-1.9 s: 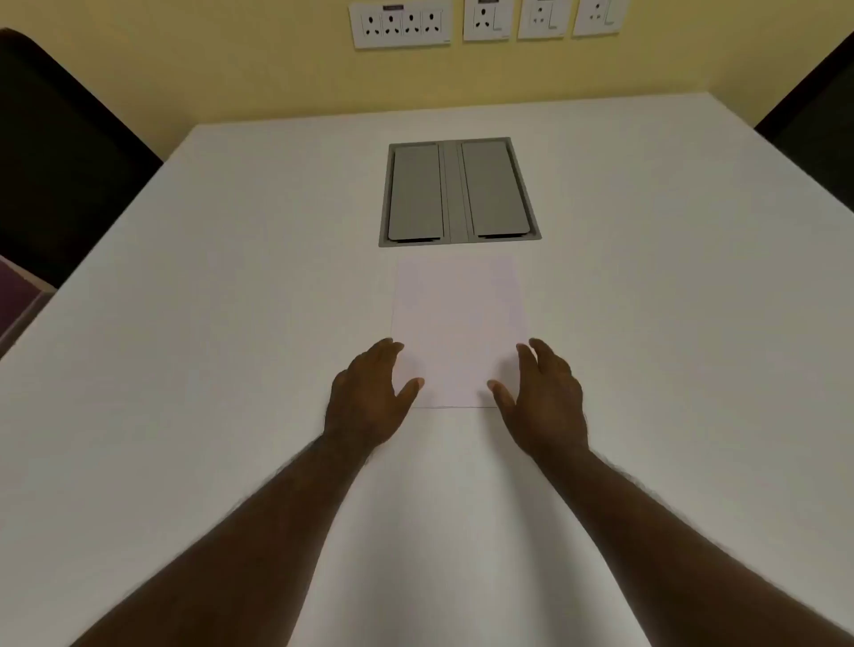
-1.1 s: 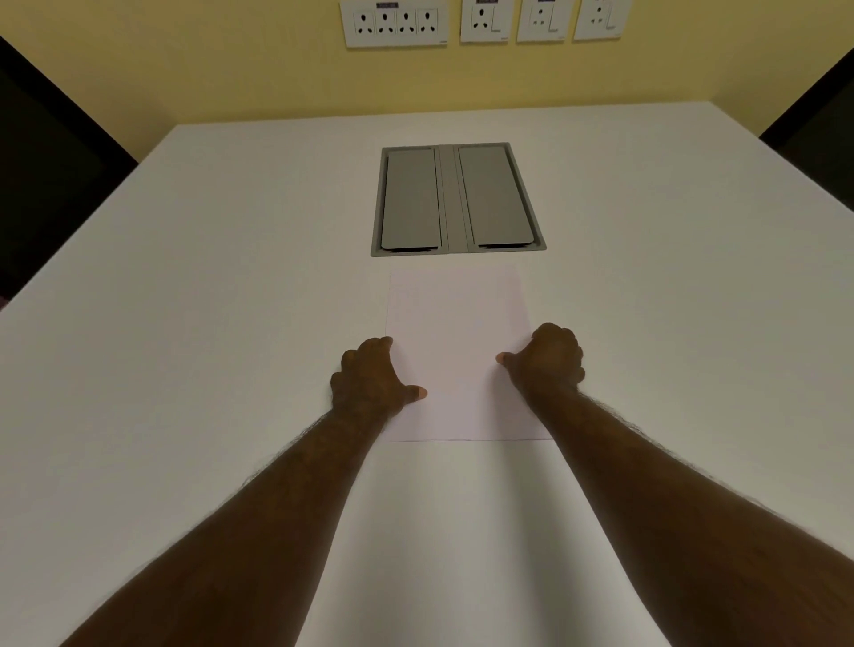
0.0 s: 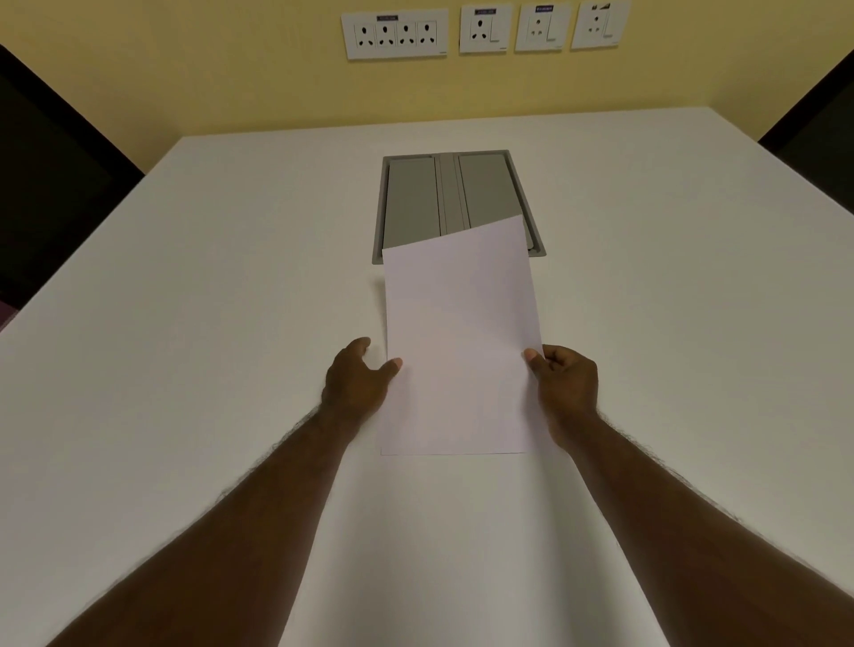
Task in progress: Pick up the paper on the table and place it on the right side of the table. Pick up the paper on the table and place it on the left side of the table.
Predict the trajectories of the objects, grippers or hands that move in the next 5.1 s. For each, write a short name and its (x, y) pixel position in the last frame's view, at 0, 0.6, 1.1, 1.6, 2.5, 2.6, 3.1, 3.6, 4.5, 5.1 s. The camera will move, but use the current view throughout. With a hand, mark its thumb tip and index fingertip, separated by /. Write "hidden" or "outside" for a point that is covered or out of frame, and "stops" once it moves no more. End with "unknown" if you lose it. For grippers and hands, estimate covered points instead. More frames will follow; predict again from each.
white paper sheet: (462, 341) (457, 322) (480, 335) outside outside outside outside outside outside outside
left hand: (398, 356)/(365, 337) (378, 315)/(377, 324) (327, 356)/(331, 360) outside outside outside outside outside outside unknown
right hand: (528, 352)/(524, 352) (529, 339)/(529, 345) (635, 372)/(628, 385) unknown

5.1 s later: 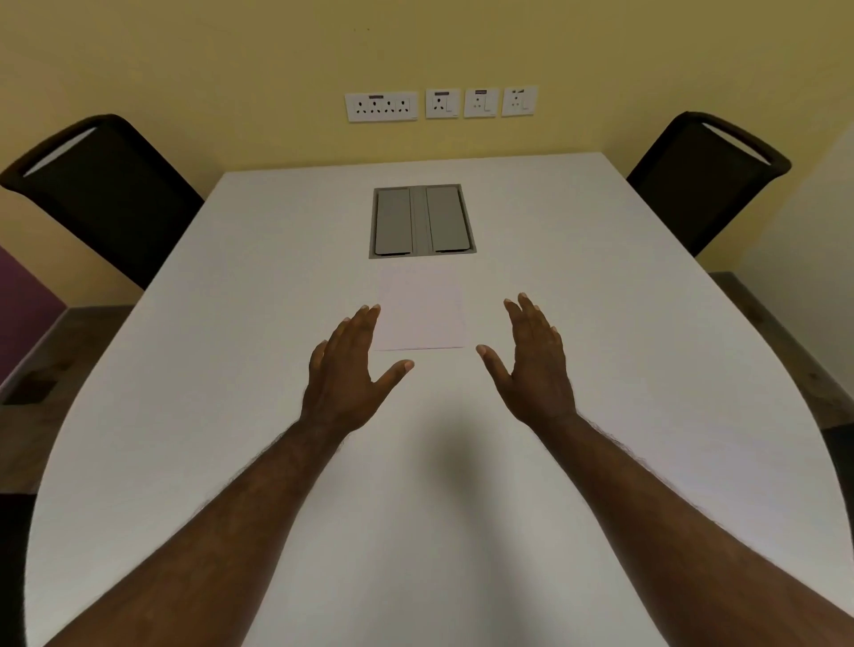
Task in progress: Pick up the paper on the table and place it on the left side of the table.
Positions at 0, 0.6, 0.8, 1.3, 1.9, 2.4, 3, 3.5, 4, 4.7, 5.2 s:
white paper sheet: (419, 308) (419, 308) (419, 308) (419, 308) (420, 305) (419, 304) (418, 302) (413, 279) (404, 261) (309, 365) (190, 445)
left hand: (406, 358)/(370, 306) (377, 295)/(357, 263) (387, 301)/(370, 271) (401, 329)/(393, 300) (401, 338)/(395, 308) (402, 337)/(395, 308) (402, 337)/(395, 306) (404, 306)/(366, 270) (342, 252)/(345, 257) (215, 350)/(220, 347) (120, 408)/(129, 404)
right hand: (484, 345)/(509, 302) (449, 297)/(466, 265) (437, 302)/(451, 271) (428, 318)/(452, 293) (451, 300)/(459, 299) (461, 304)/(458, 294) (457, 304)/(454, 305) (458, 291)/(456, 287) (458, 282)/(459, 272) (373, 375)/(391, 316) (267, 451)/(279, 420)

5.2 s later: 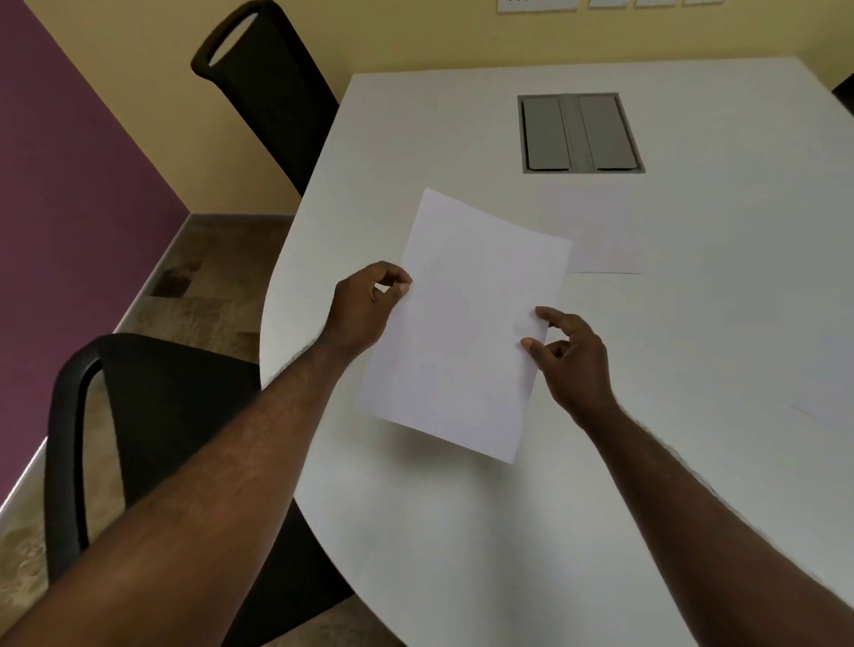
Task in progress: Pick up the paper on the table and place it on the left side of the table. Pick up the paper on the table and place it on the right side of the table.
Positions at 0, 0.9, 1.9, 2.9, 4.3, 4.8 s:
white paper sheet: (467, 327) (404, 401) (398, 397) (390, 348) stops
left hand: (402, 287)/(408, 284) (383, 386)/(386, 343) (399, 377)/(387, 331) (583, 256)/(555, 213) (575, 253)/(554, 224) (575, 253)/(554, 224)
right hand: (526, 342)/(535, 315) (422, 425)/(451, 407) (427, 392)/(467, 370) (664, 258)/(690, 220) (628, 224)/(642, 215) (626, 228)/(633, 225)

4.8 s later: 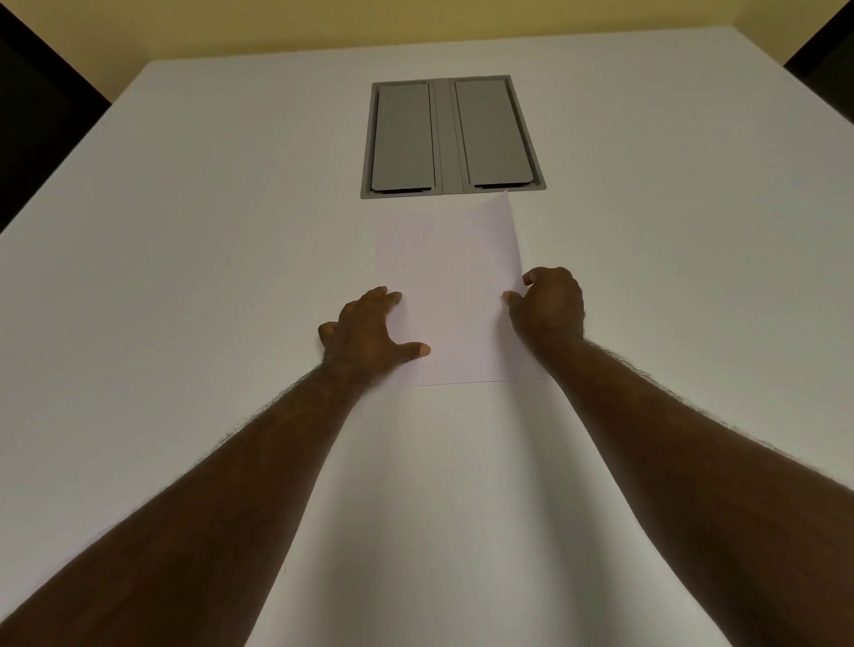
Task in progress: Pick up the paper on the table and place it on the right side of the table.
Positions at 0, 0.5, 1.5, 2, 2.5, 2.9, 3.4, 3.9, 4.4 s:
white paper sheet: (451, 293) (446, 258) (516, 193) hidden hidden hidden hidden hidden hidden
left hand: (426, 342)/(393, 289) (429, 346)/(361, 264) (216, 203)/(236, 205) unknown
right hand: (512, 290)/(525, 282) (520, 287)/(514, 281) (753, 329)/(754, 306) unknown

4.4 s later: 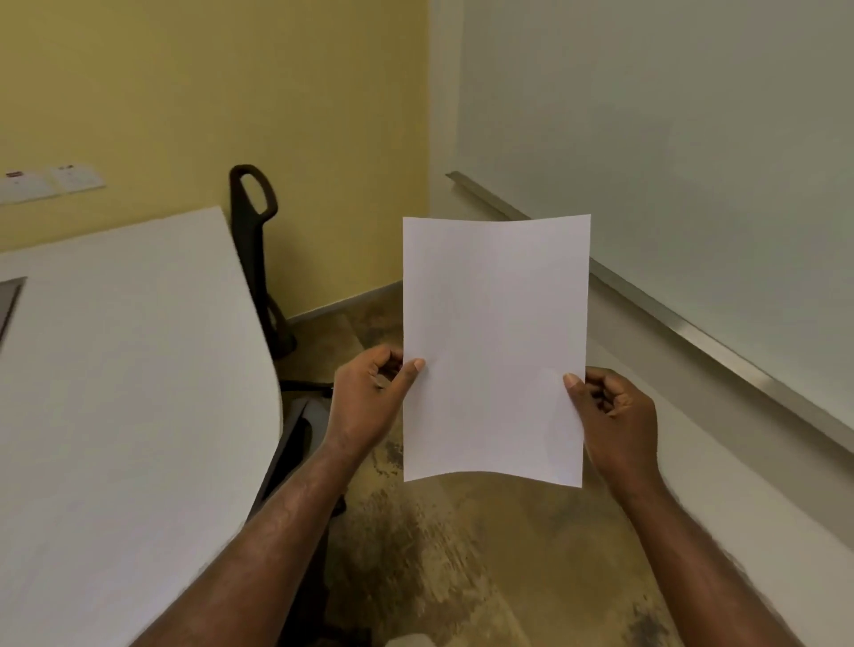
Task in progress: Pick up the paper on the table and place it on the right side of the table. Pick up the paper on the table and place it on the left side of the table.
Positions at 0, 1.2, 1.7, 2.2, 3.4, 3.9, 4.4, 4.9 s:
white paper sheet: (495, 350) (340, 141) (247, 135) (147, 153) (162, 285) (171, 284) stops
left hand: (416, 359)/(414, 361) (312, 148)/(311, 154) (225, 145)/(228, 146) (141, 165)/(134, 161) (175, 292)/(153, 301) (172, 287)/(149, 298) (132, 213)/(92, 214) (216, 206)/(196, 207)
right hand: (568, 379)/(566, 376) (375, 145)/(373, 143) (276, 134)/(276, 129) (174, 149)/(177, 146) (168, 264)/(157, 266) (162, 259)/(152, 261) (118, 199)/(84, 191) (169, 201)/(126, 199)

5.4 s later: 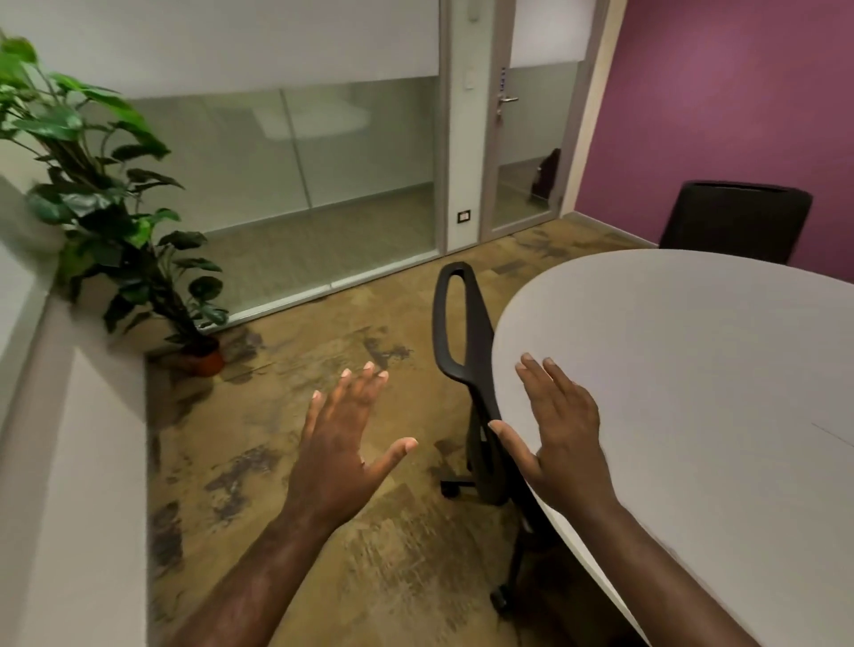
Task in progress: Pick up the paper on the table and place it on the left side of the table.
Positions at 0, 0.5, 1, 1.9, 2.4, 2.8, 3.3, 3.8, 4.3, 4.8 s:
left hand: (411, 439)/(384, 372) (301, 306)/(274, 269) (282, 241)/(268, 219) (418, 161)/(420, 154) (519, 160)/(531, 158) (597, 167)/(615, 165) (671, 200)/(698, 201) (757, 267)/(790, 270) (810, 347)/(846, 357) (828, 391)/outside
right hand: (497, 421)/(519, 366) (384, 279)/(393, 243) (348, 232)/(356, 209) (442, 176)/(453, 165) (533, 179)/(549, 174) (603, 194)/(623, 191) (665, 231)/(687, 232) (733, 299)/(759, 306) (794, 375)/(823, 393) (840, 411)/outside

